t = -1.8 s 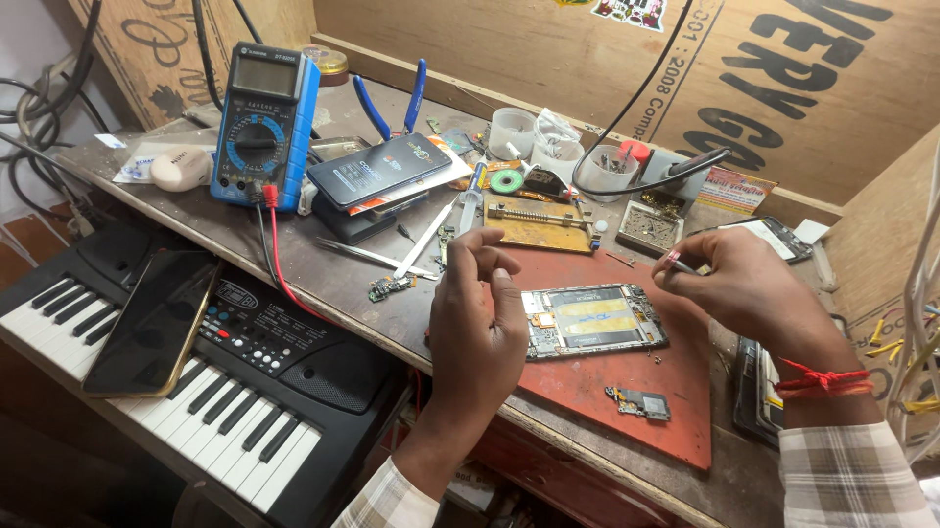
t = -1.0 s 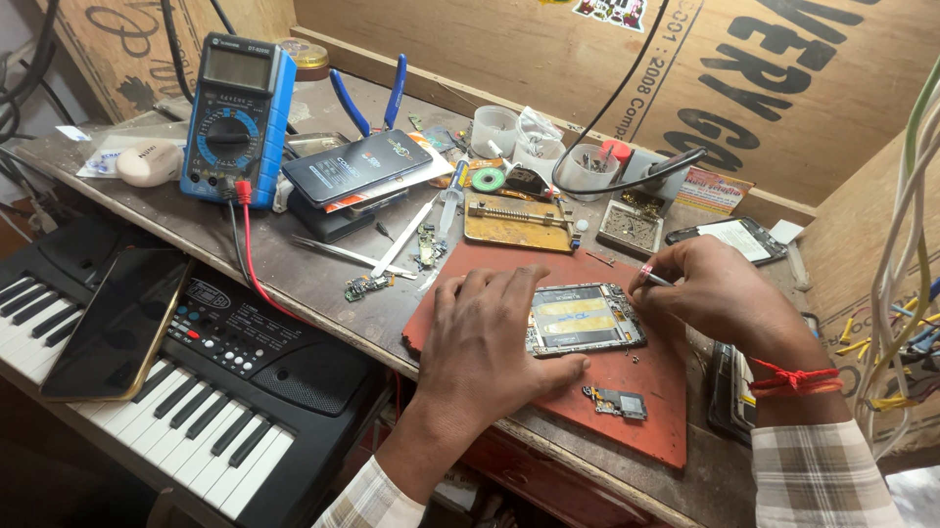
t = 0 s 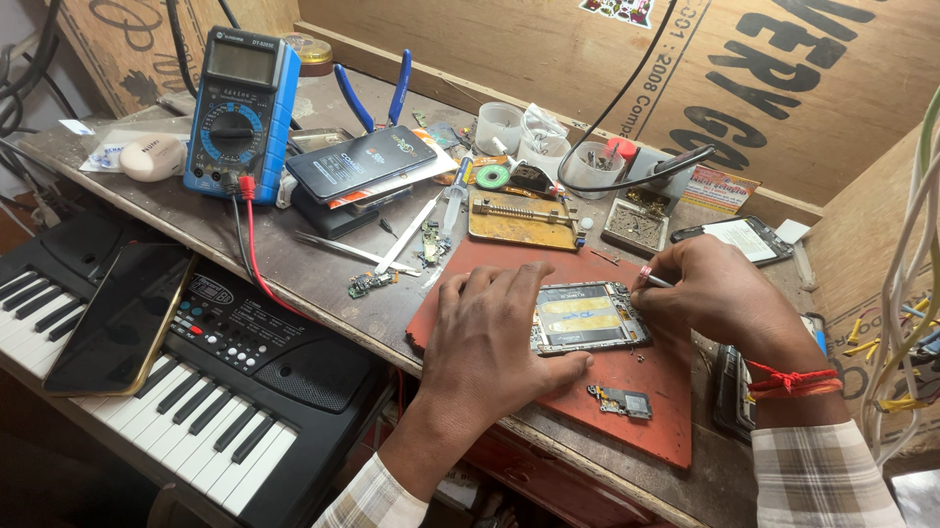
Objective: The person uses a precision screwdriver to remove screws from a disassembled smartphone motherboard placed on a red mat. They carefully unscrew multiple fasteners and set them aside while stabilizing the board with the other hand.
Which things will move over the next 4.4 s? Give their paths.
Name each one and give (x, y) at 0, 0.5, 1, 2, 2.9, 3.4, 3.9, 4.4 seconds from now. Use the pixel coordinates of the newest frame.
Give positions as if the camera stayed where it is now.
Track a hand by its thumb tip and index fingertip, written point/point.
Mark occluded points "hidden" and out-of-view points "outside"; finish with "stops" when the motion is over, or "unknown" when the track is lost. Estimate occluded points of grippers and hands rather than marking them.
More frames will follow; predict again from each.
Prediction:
silver precision screwdriver with pink cap: (662, 283) (668, 279) (666, 278) (661, 282) (676, 253) (675, 247) stops
right hand: (633, 299)/(650, 300) (641, 291)/(655, 293) (633, 288)/(653, 298) (636, 291)/(644, 289) (655, 268)/(653, 256) (689, 211)/(715, 183) (681, 218)/(736, 180) (680, 224)/(731, 183)

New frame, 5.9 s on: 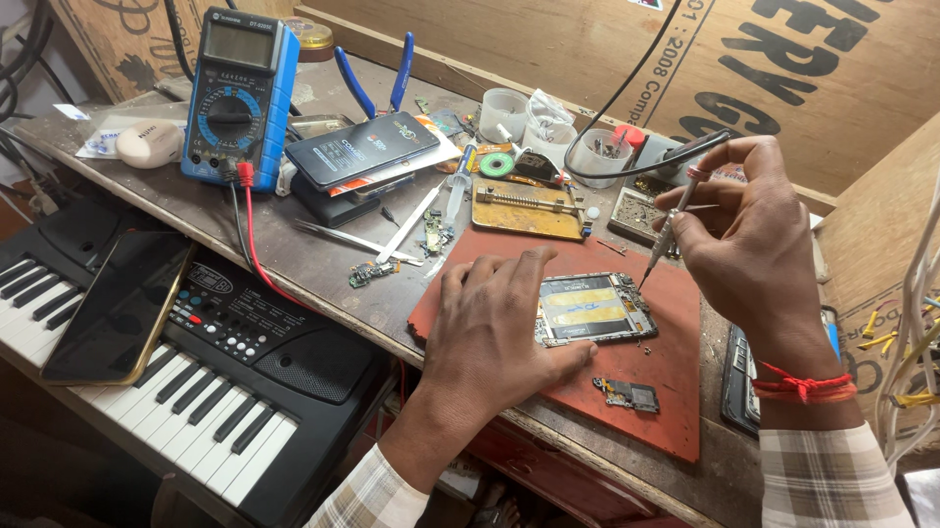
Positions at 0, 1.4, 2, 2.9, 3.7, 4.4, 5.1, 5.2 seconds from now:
right hand: (677, 210)/(706, 173) (659, 215)/(701, 179) (661, 210)/(705, 180) (657, 217)/(698, 183) (667, 215)/(706, 181) (665, 216)/(693, 175) (654, 216)/(715, 184) (656, 216)/(708, 186)

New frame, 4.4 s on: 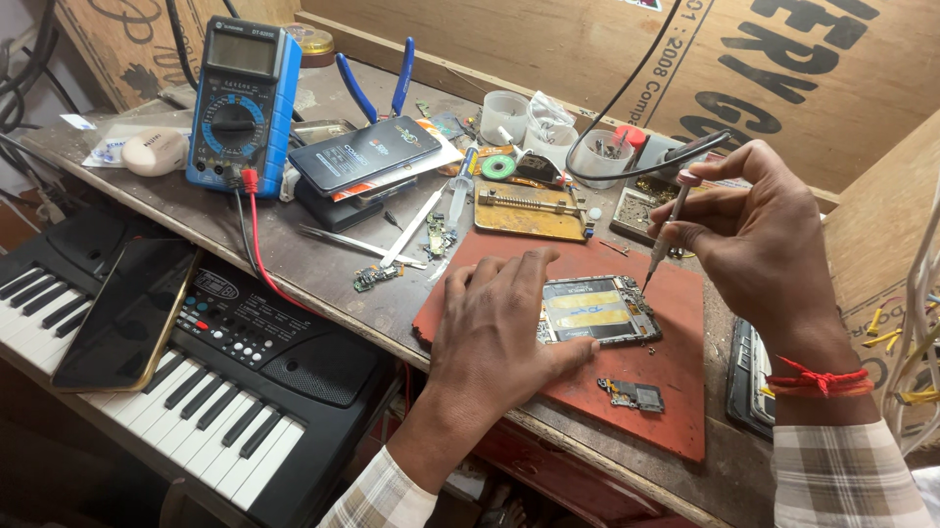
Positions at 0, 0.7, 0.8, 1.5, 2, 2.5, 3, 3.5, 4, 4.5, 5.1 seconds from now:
silver precision screwdriver with pink cap: (667, 235) (676, 235) (667, 232) (624, 228) (629, 222) (631, 250) (681, 218) (659, 228) (660, 226) (652, 228) (670, 231)
right hand: (667, 217)/(693, 177) (656, 218)/(716, 185) (658, 218)/(709, 187) (645, 231)/(637, 211) (631, 235)/(642, 226) (639, 264)/(652, 242) (684, 213)/(697, 153) (660, 220)/(685, 166) (659, 221)/(685, 165) (647, 235)/(667, 179) (648, 233)/(701, 181)

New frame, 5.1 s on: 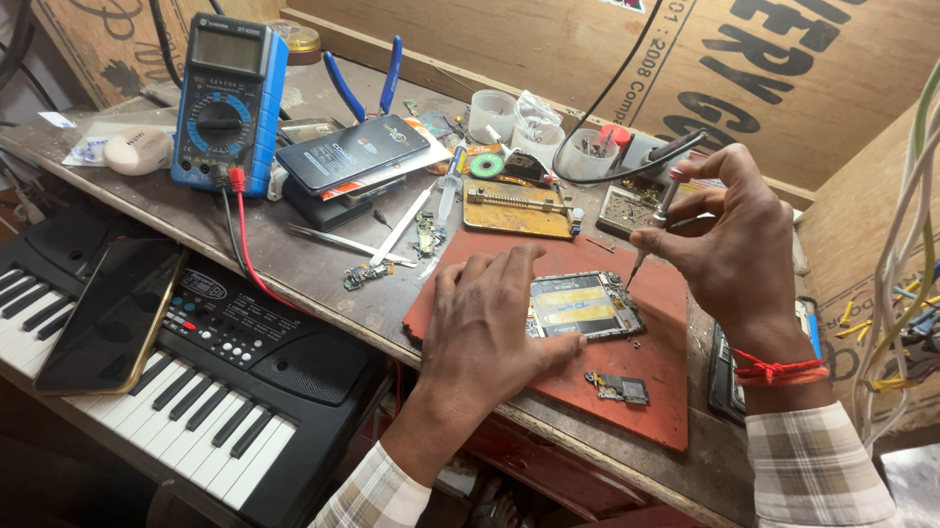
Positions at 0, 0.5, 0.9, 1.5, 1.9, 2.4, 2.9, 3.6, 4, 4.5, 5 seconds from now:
silver precision screwdriver with pink cap: (654, 229) (661, 233) (657, 234) (666, 235) (669, 237) (678, 228) (671, 250) (660, 305) (659, 307) (655, 310) (651, 311)
right hand: (633, 231)/(684, 180) (636, 224)/(696, 185) (635, 226)/(692, 186) (659, 236)/(710, 193) (655, 227)/(712, 195) (666, 216)/(726, 187) (648, 261)/(642, 254) (638, 340)/(650, 338) stops

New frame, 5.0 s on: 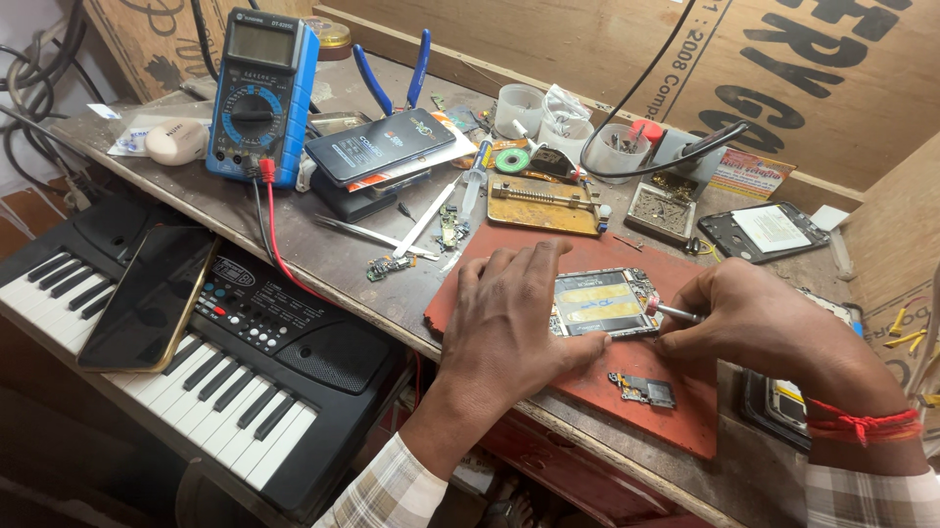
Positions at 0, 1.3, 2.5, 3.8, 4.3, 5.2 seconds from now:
silver precision screwdriver with pink cap: (680, 314) (690, 277) (679, 297) (690, 291) (680, 303) (676, 298)
right hand: (665, 346)/(673, 344) (666, 293)/(681, 310) (660, 311)/(664, 304) (663, 308)/(663, 300) (657, 317)/(662, 310) (650, 314)/(659, 301)

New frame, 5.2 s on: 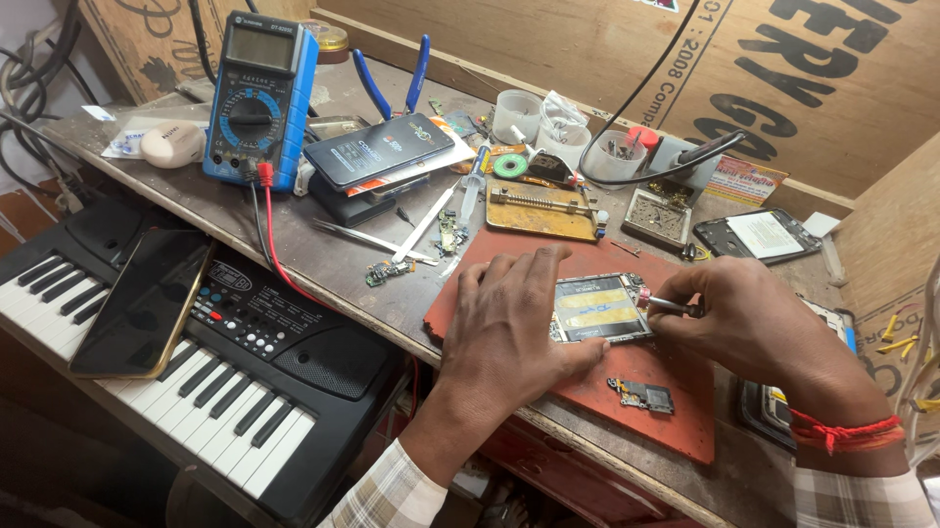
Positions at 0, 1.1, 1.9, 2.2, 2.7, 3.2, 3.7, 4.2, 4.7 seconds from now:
silver precision screwdriver with pink cap: (673, 305) (667, 307) (714, 280) (736, 218) (743, 242) (720, 243) (701, 245) (701, 247) (693, 247)
left hand: (601, 350)/(559, 250) (602, 354)/(562, 251) (600, 353)/(560, 249) (596, 349)/(559, 245) (582, 340)/(559, 245) (567, 322)/(554, 242) (588, 332)/(552, 245) stops
right hand: (648, 321)/(656, 307) (640, 318)/(658, 304) (684, 293)/(694, 291) (719, 218)/(714, 228) (749, 203)/(745, 206) (729, 212)/(782, 184) (691, 245)/(749, 190) (689, 247)/(747, 192) (675, 246)/(734, 189)

